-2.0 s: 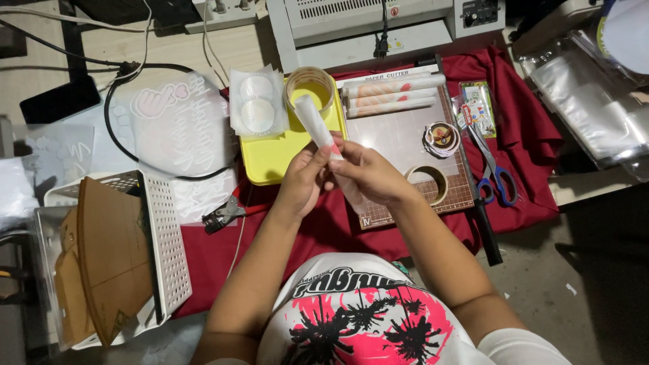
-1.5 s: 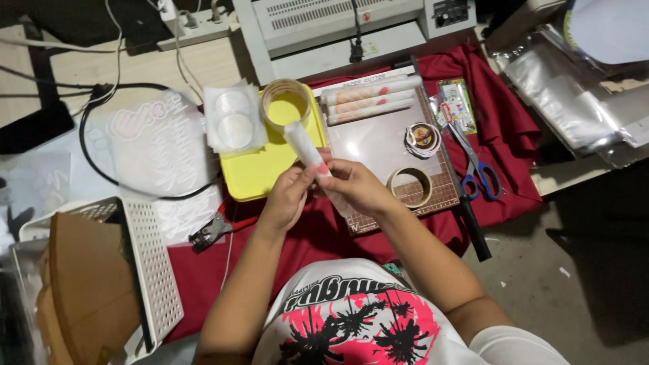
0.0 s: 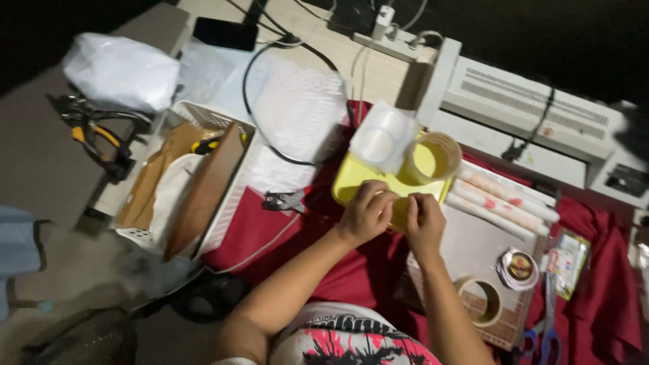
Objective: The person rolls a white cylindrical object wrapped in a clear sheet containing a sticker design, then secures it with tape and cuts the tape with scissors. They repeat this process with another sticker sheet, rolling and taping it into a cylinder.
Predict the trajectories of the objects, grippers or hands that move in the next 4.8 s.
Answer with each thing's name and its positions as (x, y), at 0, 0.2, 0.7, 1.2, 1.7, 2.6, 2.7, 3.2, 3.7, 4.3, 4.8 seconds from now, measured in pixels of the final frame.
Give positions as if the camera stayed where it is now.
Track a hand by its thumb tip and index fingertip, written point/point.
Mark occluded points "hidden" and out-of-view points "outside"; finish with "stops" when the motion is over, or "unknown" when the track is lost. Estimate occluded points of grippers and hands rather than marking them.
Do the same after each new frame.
translucent finger-heart sticker sheet: (301, 112) (301, 112) (299, 108) (311, 87) (405, 158) (420, 182) (422, 186) (420, 183) (424, 186) (421, 184) (417, 186)
left hand: (391, 202)/(392, 195) (327, 143)/(322, 135) (334, 117)/(328, 111) (316, 96)/(315, 99) (427, 213)/(424, 210) (386, 228)/(394, 224) (386, 226)/(396, 223) (396, 219)/(407, 216) (395, 236)/(408, 224) (396, 235)/(407, 221) (396, 228)/(403, 218)
right hand: (409, 202)/(412, 198) (402, 199)/(405, 199) (402, 202)/(406, 197) (406, 201)/(409, 198) (443, 212)/(436, 194) (443, 248)/(447, 247) (417, 263)/(420, 258) (417, 244)/(421, 229) (419, 246)/(418, 228) (415, 237)/(414, 221) (415, 239)/(416, 219)

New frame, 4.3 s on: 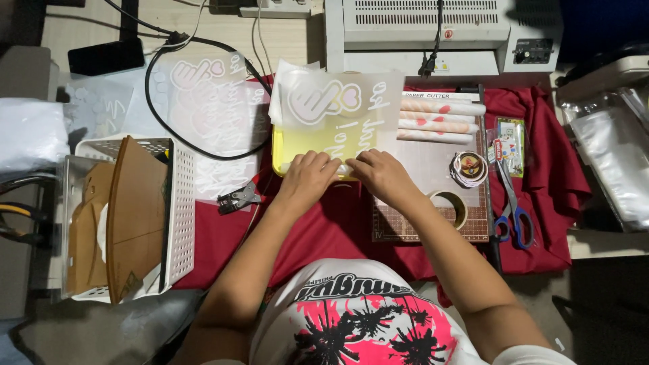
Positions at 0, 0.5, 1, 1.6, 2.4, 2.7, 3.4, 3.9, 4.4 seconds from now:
translucent finger-heart sticker sheet: (342, 122) (340, 126) (341, 132) (336, 134) (336, 146) (335, 148) (333, 150) (334, 154) (335, 159)
left hand: (336, 179)/(339, 161) (335, 173)/(338, 161) (331, 181)/(329, 165) (333, 180)/(324, 166) (322, 173)/(319, 170) (326, 185)/(321, 179) (322, 186)/(315, 169) (318, 171)/(317, 168) (318, 174)/(318, 172)
right hand: (357, 175)/(350, 160) (357, 176)/(351, 157) (350, 179)/(358, 167) (349, 175)/(351, 169) (352, 175)/(353, 170) (348, 177)/(350, 171) (346, 178)/(349, 171) (341, 182)/(348, 164) (337, 183)/(346, 167)

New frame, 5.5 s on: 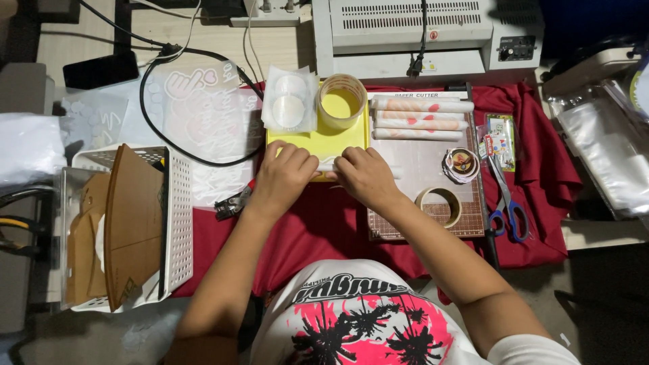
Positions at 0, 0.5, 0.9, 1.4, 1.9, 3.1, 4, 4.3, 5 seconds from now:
translucent finger-heart sticker sheet: (328, 166) (330, 168) (330, 165) (330, 165) (331, 170) (351, 146) (352, 142) (329, 163) (306, 151)
left hand: (318, 176)/(311, 167) (316, 169)/(316, 164) (322, 172)/(318, 156) (322, 176)/(324, 160) (319, 171)/(324, 154) (335, 173)/(337, 159) (331, 159)/(330, 159) (322, 127)/(332, 132) (288, 115)/(297, 128)
right hand: (328, 175)/(341, 166) (338, 176)/(344, 167) (337, 171)/(337, 153) (336, 173)/(337, 157) (342, 175)/(336, 161) (376, 124)/(387, 98) (354, 142)/(351, 142) (332, 160)/(326, 160) (367, 150)/(349, 146)

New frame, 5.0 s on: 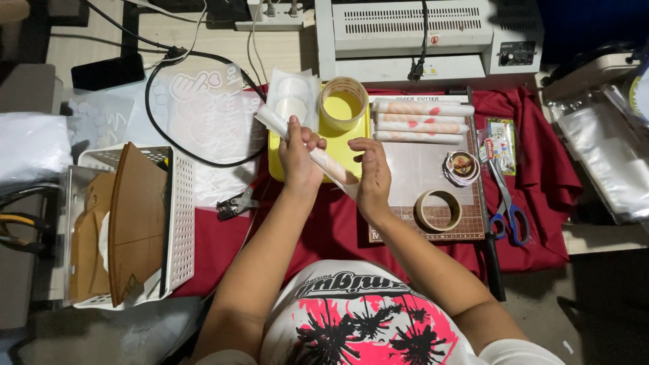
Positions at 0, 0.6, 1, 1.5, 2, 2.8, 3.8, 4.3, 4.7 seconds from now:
translucent finger-heart sticker sheet: (309, 152) (288, 141) (292, 142) (295, 140) (303, 141) (291, 134) (285, 128) (284, 132) (291, 138)
left hand: (292, 117)/(301, 130) (262, 110)/(273, 120) (267, 110)/(278, 120) (271, 110)/(281, 119) (280, 112)/(289, 121) (271, 106)/(284, 114) (266, 102)/(280, 116) (269, 104)/(284, 125) (265, 111)/(282, 125)
right hand: (370, 151)/(352, 148) (360, 179)/(348, 183) (342, 185)/(338, 174) (336, 178)/(339, 177) (343, 170)/(356, 173) (342, 176)/(330, 182) (355, 169)/(326, 158) (345, 170)/(334, 168) (344, 165)/(343, 174)

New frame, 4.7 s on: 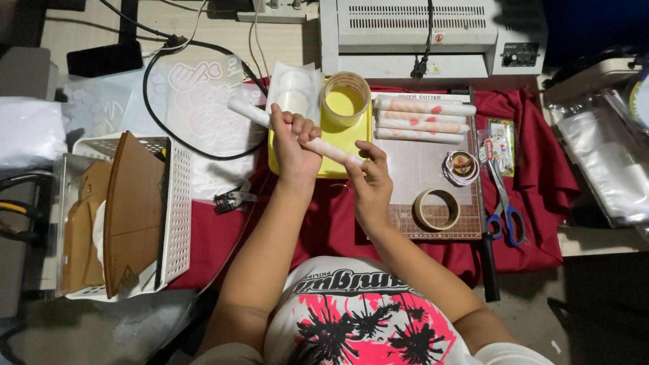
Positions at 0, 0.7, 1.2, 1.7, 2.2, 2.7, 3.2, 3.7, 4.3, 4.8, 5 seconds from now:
translucent finger-heart sticker sheet: (297, 135) (287, 128) (288, 128) (289, 128) (296, 134) (297, 132) (292, 134) (279, 130) (284, 124) stops
left hand: (271, 106)/(288, 121) (256, 96)/(275, 115) (258, 96)/(277, 114) (260, 98)/(279, 115) (272, 102)/(287, 118) (283, 108)/(294, 107) (280, 114)/(293, 117) (256, 110)/(272, 112) (268, 107)/(286, 108) (270, 108)/(284, 111) (267, 104)/(285, 105)
right hand: (349, 165)/(348, 173) (353, 170)/(348, 162) (353, 167)/(349, 163) (353, 166)/(349, 165) (350, 174)/(353, 173) (348, 178)/(350, 182) (340, 182)/(338, 177) (349, 170)/(343, 167) (322, 204)/(323, 189) (328, 206)/(321, 183) (353, 184)/(323, 172)

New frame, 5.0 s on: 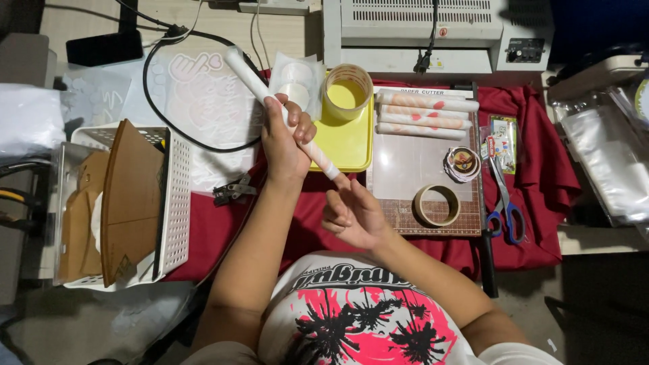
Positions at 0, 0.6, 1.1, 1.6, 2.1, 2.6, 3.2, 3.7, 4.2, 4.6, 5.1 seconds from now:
translucent finger-heart sticker sheet: (283, 116) (281, 124) (286, 127) (307, 129) (310, 126) (354, 140) (406, 170) (378, 153) (340, 149) (339, 152) (347, 157)
beige masking tape roll: (436, 206) (436, 206) (436, 206) (436, 206) (436, 206) (436, 206) (443, 204) (399, 187) (377, 179) (377, 173) (389, 171)
left hand: (268, 99)/(286, 101) (265, 106)/(286, 108) (271, 108)/(289, 113) (294, 119)/(308, 116) (307, 123)/(311, 114) (356, 139)/(365, 137) (414, 175)/(409, 175) (393, 174)/(381, 159) (362, 162)/(354, 160) (360, 163)/(350, 161) (367, 174)/(357, 170)
right hand: (353, 182)/(324, 169) (318, 211)/(323, 195) (323, 198)/(327, 190) (347, 182)/(353, 185) (347, 184)/(353, 176) (392, 188)/(393, 176) (472, 201)/(476, 205) (430, 184)/(443, 173) (407, 198)/(414, 167) (404, 189)/(410, 163) (406, 175)/(393, 166)

